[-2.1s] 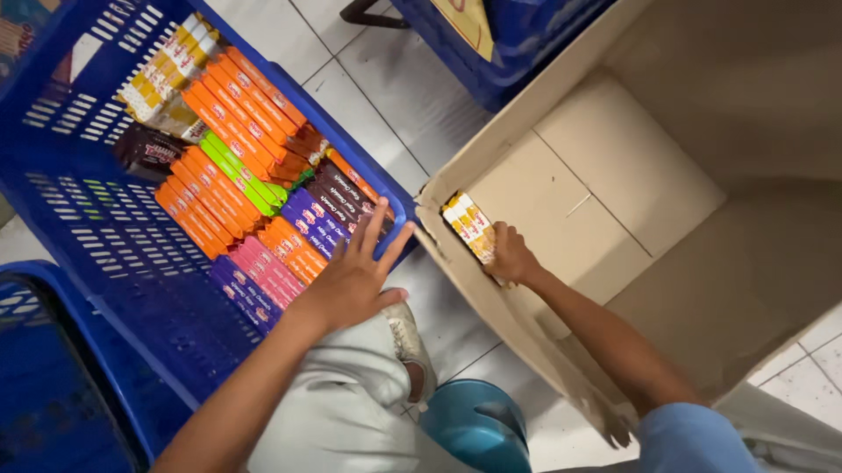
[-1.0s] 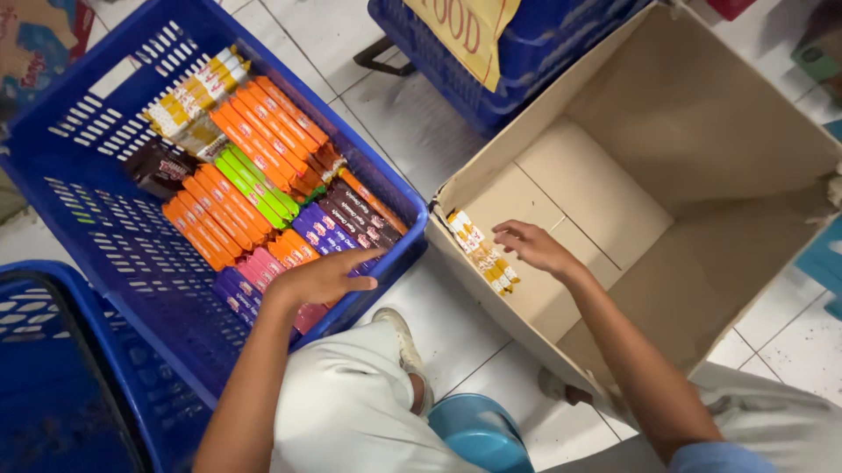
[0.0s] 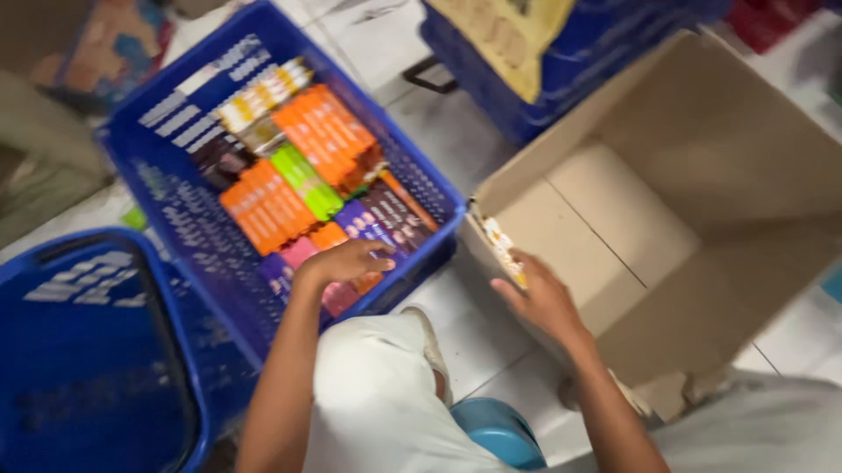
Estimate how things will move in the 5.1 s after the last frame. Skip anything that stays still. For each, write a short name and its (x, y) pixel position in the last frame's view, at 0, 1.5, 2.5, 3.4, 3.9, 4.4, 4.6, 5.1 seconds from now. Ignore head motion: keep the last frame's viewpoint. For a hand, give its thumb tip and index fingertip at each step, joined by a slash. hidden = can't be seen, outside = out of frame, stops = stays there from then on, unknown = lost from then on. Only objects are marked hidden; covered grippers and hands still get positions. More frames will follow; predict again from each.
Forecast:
orange wafer packs: (314, 145) (334, 184) (532, 242) stops
left hand: (390, 267)/(392, 260) (335, 283)/(324, 282) (448, 260)/(477, 228) (442, 253)/(459, 218) (404, 251)/(409, 263) (408, 252)/(420, 251) (407, 250)/(421, 248) (397, 249)/(405, 249)
right hand: (495, 279)/(510, 252) (376, 206)/(376, 159) (546, 279)/(542, 240) (546, 237)/(547, 224) (402, 178)/(399, 173) (345, 172)/(354, 133) (339, 161)/(349, 136) (326, 155)/(342, 125)

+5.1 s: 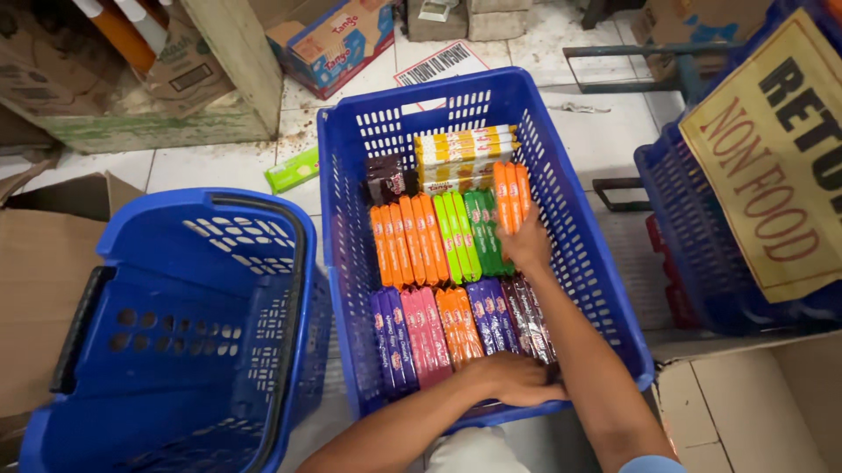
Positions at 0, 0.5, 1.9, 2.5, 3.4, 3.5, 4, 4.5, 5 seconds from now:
orange wafer packs: (513, 200) (539, 223) (681, 411) (692, 413) stops
yellow and white wafer packs: (466, 146) (466, 146) (466, 146) (466, 146) (466, 146) (466, 146) (465, 169) (521, 225) outside
left hand: (577, 394)/(557, 378) (591, 398)/(551, 396) (575, 433)/(574, 389) (596, 431)/(586, 397) (510, 394)/(492, 376) (499, 384)/(484, 365) (488, 373)/(470, 356) (497, 379)/(471, 364) (625, 401)/(641, 363)
right hand: (500, 230)/(527, 209) (550, 252)/(565, 215) (687, 431)/(690, 411) (832, 423)/(802, 421) (496, 232)/(496, 209) (487, 206)/(482, 170) (479, 184)/(480, 151) (553, 270)/(573, 215) outside

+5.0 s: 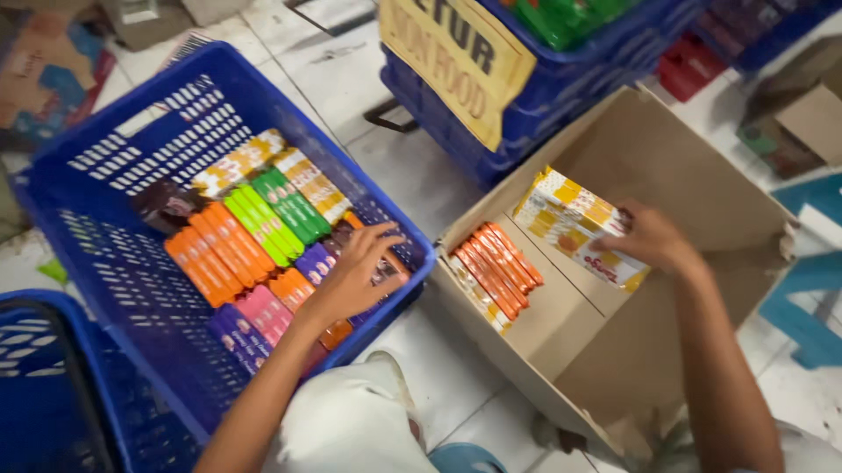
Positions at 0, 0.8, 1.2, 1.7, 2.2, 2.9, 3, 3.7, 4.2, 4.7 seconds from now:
yellow and white wafer packs: (581, 230) (524, 236) stops
purple wafer packs: (320, 267) (320, 267) (320, 267) (320, 267) (320, 267) (320, 267) (320, 267) (320, 267) (320, 267) (326, 287)
left hand: (403, 280)/(403, 245) (416, 291)/(445, 259) (417, 289)/(445, 258) (421, 285)/(445, 258) (395, 268)/(400, 245) (143, 277)/(130, 274) (144, 277)/(129, 273) (156, 276)/(136, 276) stops
right hand: (594, 248)/(611, 214) (536, 239)/(541, 231) (538, 248)/(535, 233) (530, 234)/(532, 228) (545, 222)/(539, 223) (318, 271)/(308, 266) (318, 274)/(289, 258) (315, 276)/(302, 257) (298, 280)/(296, 245) (293, 295)/(294, 254)

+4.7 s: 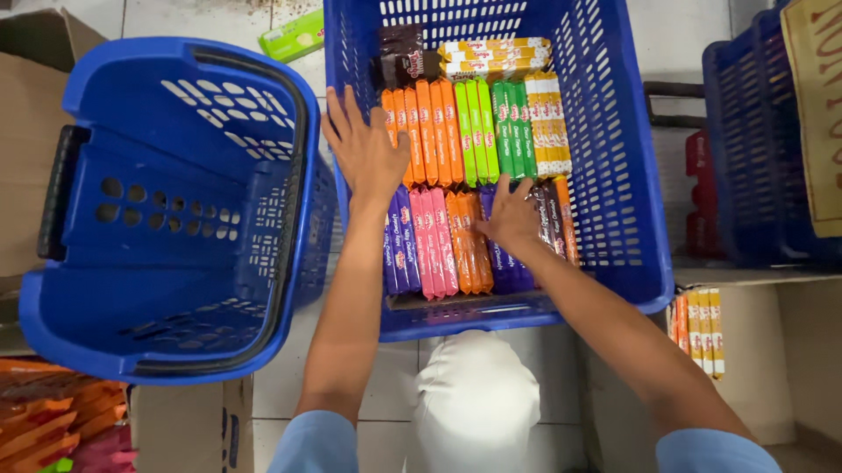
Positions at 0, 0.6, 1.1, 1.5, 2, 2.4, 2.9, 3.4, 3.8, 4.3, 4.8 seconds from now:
purple wafer packs: (507, 240) (639, 215) outside (801, 366) (730, 329) (733, 318) (752, 324) stops
orange wafer packs: (468, 243) (468, 243) (468, 243) (468, 243) (468, 243) (468, 243) (468, 243) (468, 243) (468, 243) (486, 246) (575, 194)
left hand: (401, 131)/(382, 121) (413, 129)/(401, 115) (579, 238)/(578, 222) (612, 370)/(670, 366) (610, 356)/(654, 347) (614, 356)/(649, 343) (613, 316)/(597, 310) (442, 286)/(428, 278) stops
right hand: (473, 225)/(501, 190) (638, 215)/(721, 139) outside (791, 329)/(835, 325) (769, 333)/(765, 332) (753, 343)/(743, 338) (829, 334)/(801, 332) (492, 232)/(490, 217) (465, 234)/(463, 187) (469, 236)/(495, 198) (585, 198)/(628, 148)

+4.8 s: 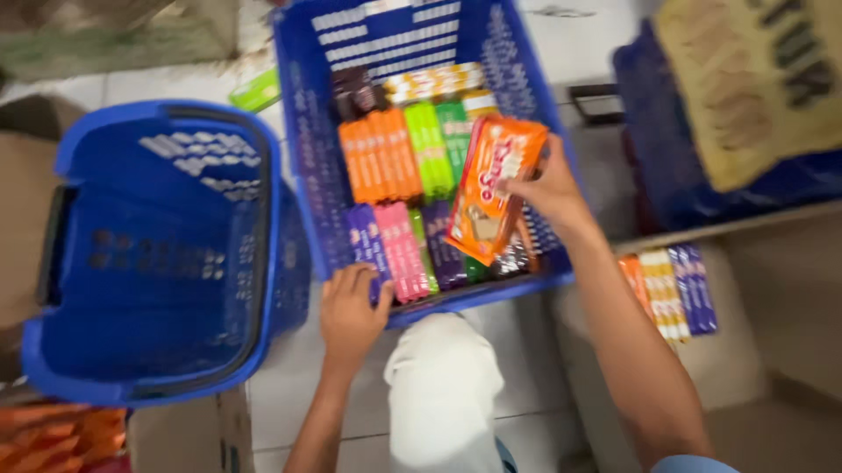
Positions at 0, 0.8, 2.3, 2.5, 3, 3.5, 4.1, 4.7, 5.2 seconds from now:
orange wafer packs: (496, 188) (805, 323) (729, 276) stops
pink wafer packs: (401, 251) (401, 251) (401, 251) (401, 251) (401, 251) (411, 257) (419, 251) (469, 204) (806, 328)
left hand: (388, 287)/(378, 282) (556, 332)/(603, 291) (556, 302)/(591, 290) (525, 257)/(524, 256) (352, 270)/(339, 255) (340, 268)/(337, 251) (335, 267)/(333, 251) (348, 264)/(341, 250) (498, 266)/(500, 243)
right hand: (501, 189)/(531, 142) (803, 319)/outside (775, 271)/(761, 268) (716, 254)/(701, 261) (411, 246)/(400, 211) (395, 250)/(389, 208) (389, 256)/(426, 199) (465, 217)/(474, 158) outside/(807, 306)

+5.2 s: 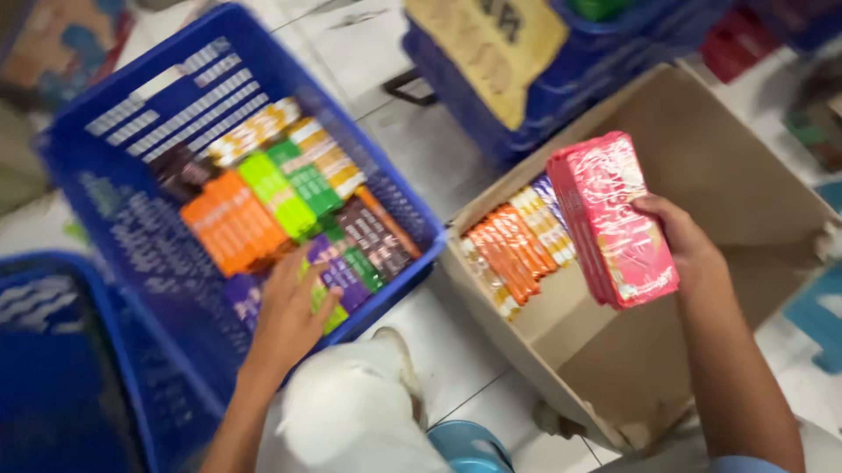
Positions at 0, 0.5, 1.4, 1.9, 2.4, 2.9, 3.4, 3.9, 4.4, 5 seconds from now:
pink wafer packs: (613, 219) (647, 178) (598, 171) (602, 179) stops
purple wafer packs: (246, 300) (246, 300) (246, 300) (246, 300) (246, 300) (277, 309) (310, 287) (288, 281) (448, 206) (591, 324)
left hand: (337, 292)/(329, 271) (467, 279)/(472, 240) (463, 270)/(471, 233) (389, 252)/(388, 240) (203, 336)/(177, 324) (187, 342)/(172, 324) (187, 345)/(170, 329) (182, 341)/(165, 325) (213, 332)/(188, 320) (494, 319)/(495, 283)
right hand: (633, 208)/(608, 201) (629, 190)/(650, 163) (607, 190)/(609, 176) (558, 164)/(548, 167) (253, 298)/(262, 276) (265, 330)/(281, 287) (314, 295)/(297, 270) (316, 295)/(281, 269) (474, 253)/(460, 166) (588, 342)/(590, 299)

